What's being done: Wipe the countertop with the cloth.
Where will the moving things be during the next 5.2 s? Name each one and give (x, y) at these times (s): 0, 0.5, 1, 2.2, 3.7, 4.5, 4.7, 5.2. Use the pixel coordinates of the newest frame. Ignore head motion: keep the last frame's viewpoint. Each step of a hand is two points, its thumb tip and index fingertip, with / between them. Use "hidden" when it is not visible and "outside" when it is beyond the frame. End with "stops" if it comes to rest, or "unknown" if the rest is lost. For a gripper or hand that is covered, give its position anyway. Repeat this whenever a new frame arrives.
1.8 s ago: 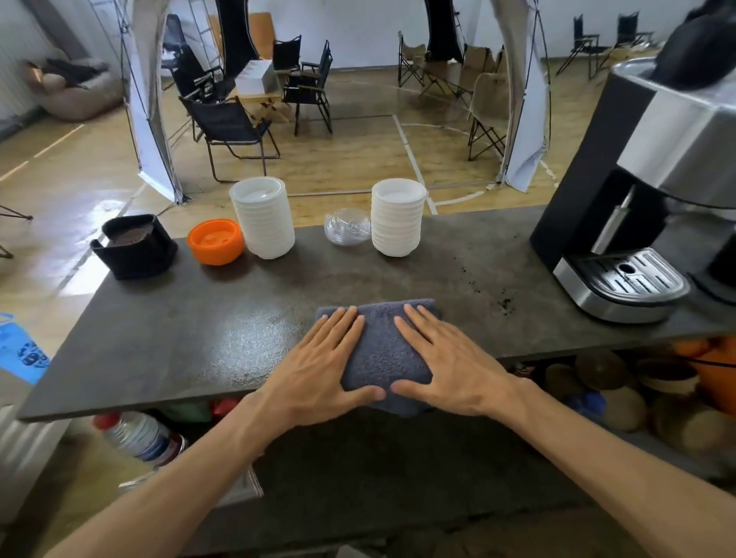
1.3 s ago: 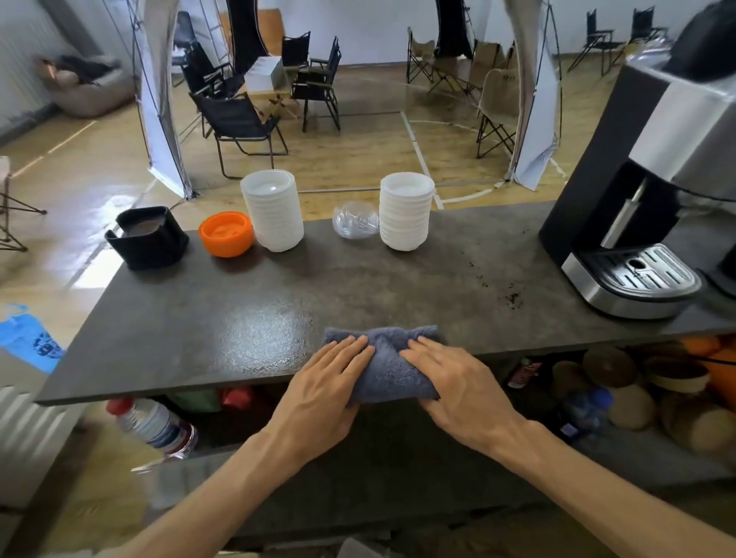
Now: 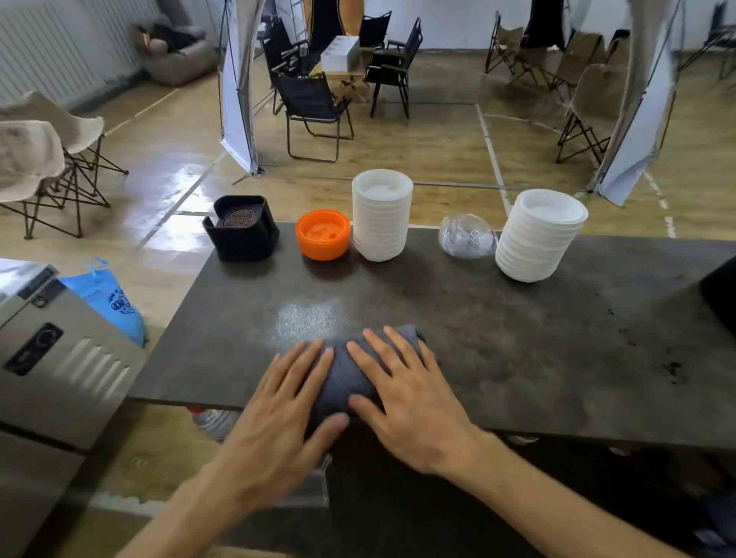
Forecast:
grey-blue cleaning cloth: (348, 368) (453, 288) (337, 295) (463, 308) (722, 227) (650, 247) (651, 257) (671, 318)
left hand: (341, 415)/(328, 350) (462, 314)/(473, 272) (322, 308)/(333, 272) (470, 341)/(477, 294) (704, 246)/(724, 206) (624, 260)/(633, 247) (622, 281)/(630, 262) (643, 347)/(652, 313)
right hand: (350, 396)/(351, 338) (477, 320)/(483, 280) (336, 341)/(350, 301) (497, 342)/(495, 300) (732, 250)/outside (653, 263)/(656, 242) (662, 281)/(656, 260) (685, 355)/(680, 319)

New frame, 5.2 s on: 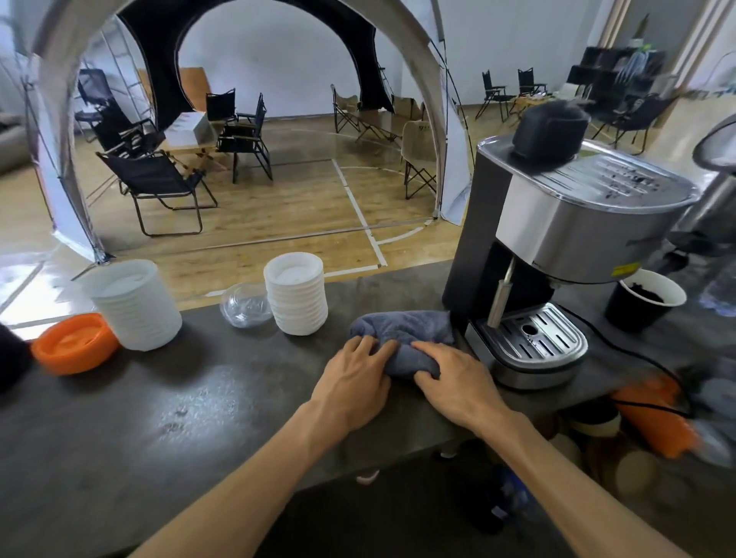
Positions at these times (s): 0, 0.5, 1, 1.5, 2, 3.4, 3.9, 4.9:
grey-blue cleaning cloth: (403, 339) (408, 378) (397, 353) (395, 334) (390, 467) (357, 439) (394, 470) (537, 327)
left hand: (386, 371)/(393, 338) (391, 354)/(387, 330) (388, 353)/(384, 339) (388, 337)/(378, 329) (381, 502)/(381, 460) (361, 455)/(343, 395) (366, 515)/(370, 431) (515, 357)/(518, 321)
right hand: (414, 369)/(413, 337) (420, 365)/(421, 333) (402, 352)/(402, 325) (393, 333)/(397, 310) (390, 474)/(389, 430) (361, 473)/(360, 398) (430, 493)/(408, 427) (568, 333)/(535, 305)

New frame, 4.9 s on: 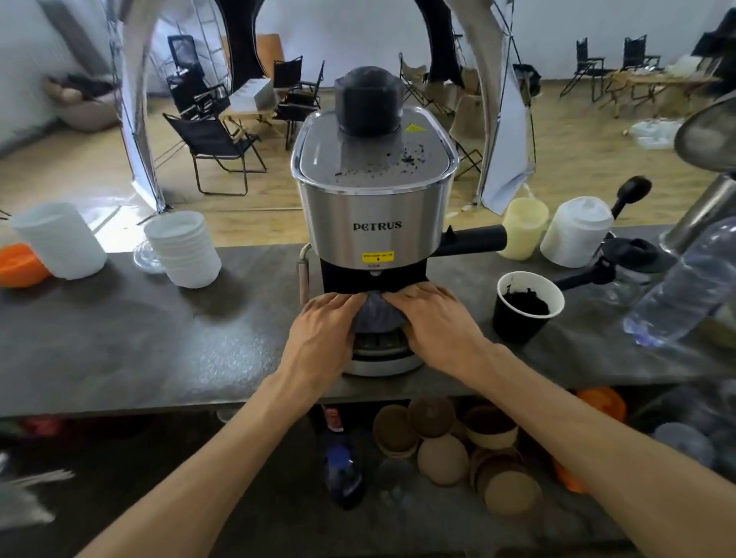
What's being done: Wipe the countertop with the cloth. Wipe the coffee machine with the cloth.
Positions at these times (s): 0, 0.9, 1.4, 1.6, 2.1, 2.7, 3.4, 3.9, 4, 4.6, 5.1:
grey-blue cleaning cloth: (377, 314) (379, 365) (382, 338) (353, 353) (331, 323) (345, 364) (390, 112) (386, 104) (383, 105) (361, 122) (336, 127)
left hand: (341, 339)/(357, 305) (340, 380)/(358, 348) (344, 361)/(364, 321) (315, 373)/(331, 332) (308, 366)/(309, 323) (316, 398)/(324, 351) (346, 144)/(354, 105) (357, 107)/(361, 113) (352, 101)/(352, 127) (321, 113)/(341, 135) (290, 115)/(336, 118)
right hand: (408, 326)/(386, 293) (400, 370)/(377, 340) (399, 353)/(395, 320) (365, 362)/(359, 328) (358, 329)/(343, 297) (373, 367)/(346, 327) (422, 132)/(411, 93) (402, 109)/(408, 114) (399, 110)/(411, 120) (376, 123)/(399, 133) (321, 115)/(355, 99)

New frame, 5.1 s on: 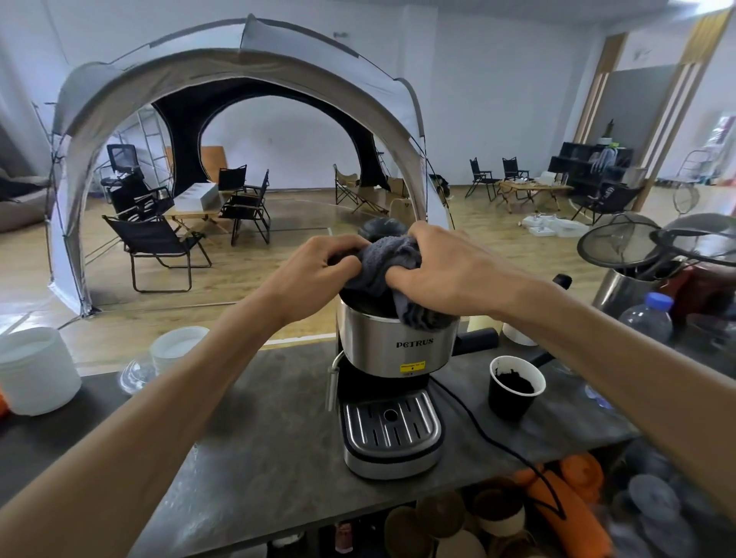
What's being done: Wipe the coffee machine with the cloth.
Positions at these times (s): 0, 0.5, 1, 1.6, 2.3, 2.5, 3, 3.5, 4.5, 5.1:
grey-blue cleaning cloth: (389, 272) (376, 246) (354, 287) (222, 514) (298, 489) (290, 430) (421, 280) (405, 282) (357, 270) (367, 251)
left hand: (355, 264)/(384, 263) (333, 202)/(347, 197) (204, 221)/(276, 227) (169, 430)/(212, 424) outside/(268, 400) (322, 491)/(274, 356) (434, 311)/(417, 243) (412, 317)/(410, 248) (371, 297)/(352, 224) (368, 279)/(360, 224)
right hand: (383, 266)/(400, 251) (392, 246)/(385, 238) (391, 299)/(363, 299) (240, 530)/(217, 527) (309, 452)/(252, 483) (350, 400)/(280, 428) (478, 318)/(486, 299) (453, 297)/(451, 267) (413, 299)/(450, 264) (444, 297)/(457, 256)

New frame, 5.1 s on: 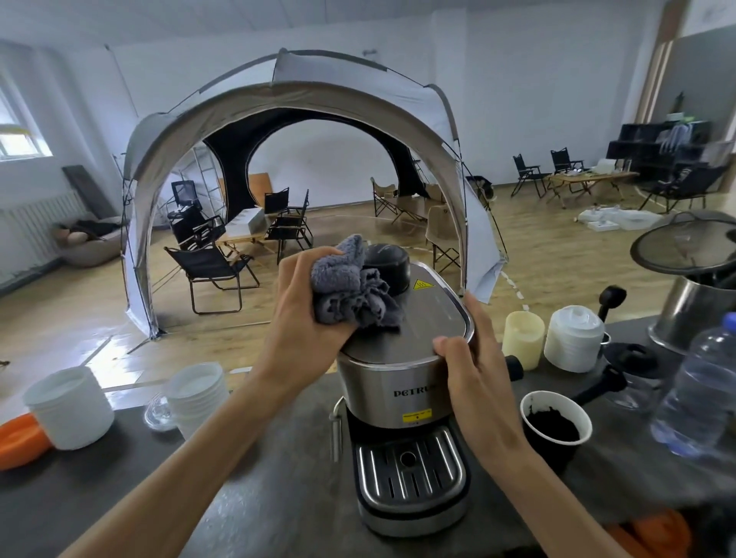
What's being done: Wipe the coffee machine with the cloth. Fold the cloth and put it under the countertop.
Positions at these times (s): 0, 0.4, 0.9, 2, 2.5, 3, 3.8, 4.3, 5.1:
grey-blue cleaning cloth: (352, 288) (329, 263) (329, 242) (299, 354) (315, 378) (402, 486) (502, 513) (576, 517) (265, 528)
left hand: (356, 318)/(341, 259) (331, 287)/(323, 235) (324, 263)/(322, 222) (299, 356)/(309, 336) (328, 389)/(318, 360) (423, 518)/(408, 448) (482, 545)/(481, 520) (480, 555)/(493, 538) outside
right hand: (440, 337)/(458, 286) (442, 341)/(452, 283) (438, 336)/(450, 282) (443, 338)/(454, 289) (444, 343)/(451, 294) (446, 340)/(441, 310) (497, 547)/(504, 475) (580, 539)/(563, 481) (250, 548)/(274, 490)

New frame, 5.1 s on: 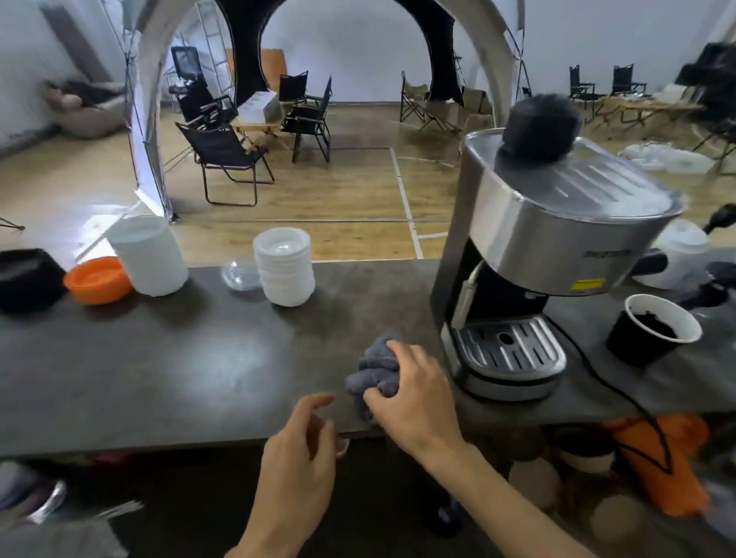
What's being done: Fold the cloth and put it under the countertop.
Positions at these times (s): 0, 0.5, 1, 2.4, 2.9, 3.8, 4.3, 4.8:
grey-blue cleaning cloth: (378, 375) (368, 325) (316, 436) (322, 371) (321, 372) (313, 282) (328, 377) (335, 365)
left hand: (331, 423)/(340, 401) (255, 429)/(254, 398) (278, 403)/(262, 374) (277, 341)/(283, 339) (287, 365)/(297, 322) (271, 255)/(277, 223) (285, 418)/(298, 383) (325, 351)/(328, 325)
right hand: (369, 388)/(382, 346) (355, 333)/(373, 295) (335, 435)/(307, 393) (350, 333)/(348, 327) (338, 370)/(333, 313) (342, 269)/(341, 258) (362, 426)/(350, 394) (337, 347)/(339, 325)

